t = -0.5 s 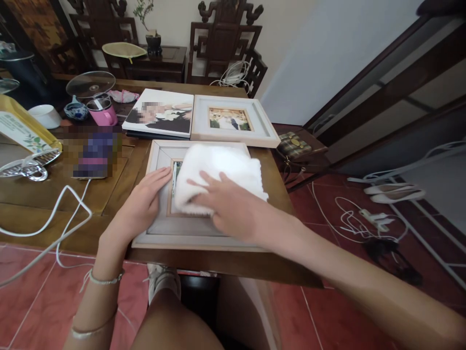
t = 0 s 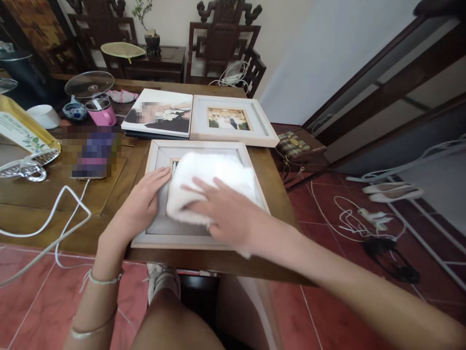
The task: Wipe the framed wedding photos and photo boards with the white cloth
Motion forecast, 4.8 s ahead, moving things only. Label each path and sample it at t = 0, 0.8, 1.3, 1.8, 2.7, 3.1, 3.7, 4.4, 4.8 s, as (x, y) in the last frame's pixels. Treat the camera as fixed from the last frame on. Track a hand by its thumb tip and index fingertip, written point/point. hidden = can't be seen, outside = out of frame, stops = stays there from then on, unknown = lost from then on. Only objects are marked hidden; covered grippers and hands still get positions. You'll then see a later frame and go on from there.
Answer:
white fluffy cloth: (211, 189) (216, 244) (226, 139) (215, 239) (203, 164) (208, 212) (214, 141) (234, 143) (262, 205)
left hand: (157, 191)/(175, 175) (157, 190)/(173, 174) (156, 190)/(174, 174) (156, 189)/(173, 174) (159, 179)/(158, 163) (162, 181)/(163, 163) (167, 188)/(175, 176) stops
right hand: (213, 221)/(180, 209) (230, 286)/(180, 289) (217, 164)/(195, 153) (226, 273)/(180, 276) (189, 191)/(172, 182) (206, 254)/(178, 247) (205, 169)/(181, 158) (233, 168)/(211, 168) (264, 237)/(229, 239)

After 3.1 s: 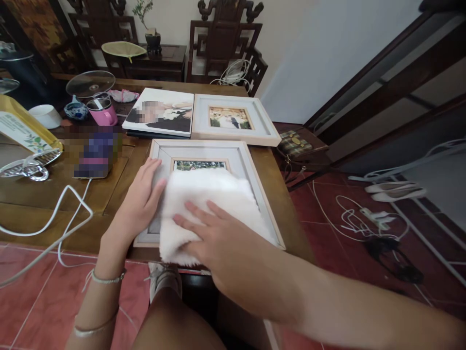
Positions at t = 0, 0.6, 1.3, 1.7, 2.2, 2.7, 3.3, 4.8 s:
white fluffy cloth: (210, 212) (215, 140) (235, 142) (265, 204) (244, 143) (261, 209) (242, 149) (211, 205)
left hand: (164, 181)/(164, 162) (168, 187)/(177, 175) stops
right hand: (208, 253)/(180, 247) (206, 168)/(183, 157) (235, 167)/(213, 168) (266, 236)/(231, 239) (244, 170)/(220, 159) (262, 252)/(219, 237) (240, 179)/(213, 165) (212, 240)/(178, 233)

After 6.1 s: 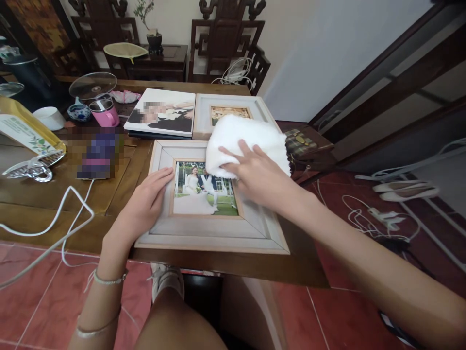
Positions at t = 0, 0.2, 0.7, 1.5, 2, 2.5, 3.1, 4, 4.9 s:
white fluffy cloth: (246, 148) (256, 181) (234, 177) (235, 219) (234, 163) (232, 206) (218, 194) (210, 184) (191, 178)
left hand: (166, 187)/(176, 175) (166, 186)/(177, 174) (165, 187)/(176, 175) (165, 186)/(178, 175) (165, 186)/(179, 175) (165, 187)/(178, 175) (164, 187)/(178, 174) (163, 182)/(169, 164) (159, 183)/(159, 150)
right hand: (246, 177)/(219, 167) (255, 213)/(220, 209) (243, 206)/(205, 199) (251, 254)/(201, 250) (233, 193)/(204, 184) (245, 236)/(204, 234) (222, 235)/(185, 224) (202, 223)/(177, 211) (187, 210)/(162, 202)

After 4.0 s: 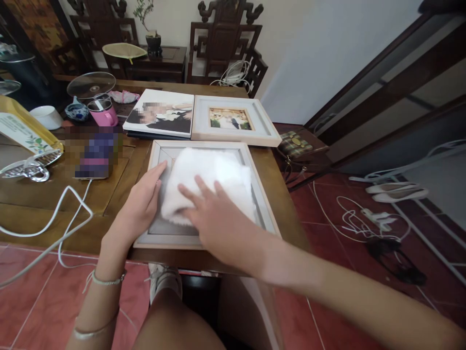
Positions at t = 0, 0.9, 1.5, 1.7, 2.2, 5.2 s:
white fluffy cloth: (208, 185) (190, 179) (236, 189) (234, 157) (298, 155) (264, 211)
framed garden wedding photo: (204, 191) (204, 191) (204, 191) (204, 191) (205, 191) (239, 110)
left hand: (162, 183)/(168, 165) (158, 183)/(158, 151) (170, 189)/(177, 175) (167, 188)/(174, 170) (162, 185)/(145, 161) (203, 131)/(204, 123)
right hand: (200, 224)/(176, 212) (185, 210)/(161, 202) (250, 217)/(214, 212) (234, 186)/(205, 174) (274, 188)/(299, 198) (271, 119)/(274, 123)

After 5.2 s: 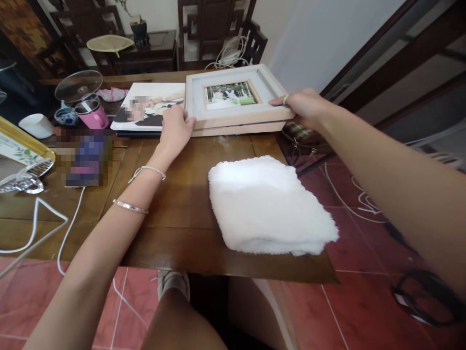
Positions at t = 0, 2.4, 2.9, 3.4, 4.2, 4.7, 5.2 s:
white fluffy cloth: (267, 206) hidden (320, 216) (316, 184) (325, 130) (266, 171) (265, 182)
white couple portrait photo board: (151, 105) (184, 225) (204, 225) (207, 212) (211, 212) stops
left hand: (194, 125)/(193, 116) (130, 168)/(130, 166) (156, 171)/(158, 173) (170, 191)/(160, 167) (178, 202)/(175, 177) stops

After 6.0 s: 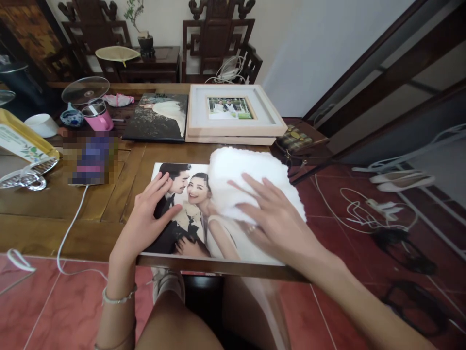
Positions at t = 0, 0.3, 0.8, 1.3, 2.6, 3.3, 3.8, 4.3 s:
white fluffy cloth: (253, 190) (257, 222) (253, 175) (245, 186) (245, 194) (238, 164) (238, 196) (241, 182)
white couple portrait photo board: (210, 211) (211, 212) (211, 210) (207, 193) (202, 190) stops
left hand: (181, 206)/(178, 179) (181, 207)/(177, 180) (181, 205)/(177, 179) (178, 190)/(179, 174) (179, 196)/(176, 170) (177, 192)/(171, 166) stops
right hand: (244, 207)/(231, 203) (270, 264)/(253, 272) (236, 199)/(233, 195) (242, 215)/(233, 217) (238, 223)/(222, 223) (227, 180)/(219, 177) (239, 227)/(221, 229) (227, 209)/(218, 208)

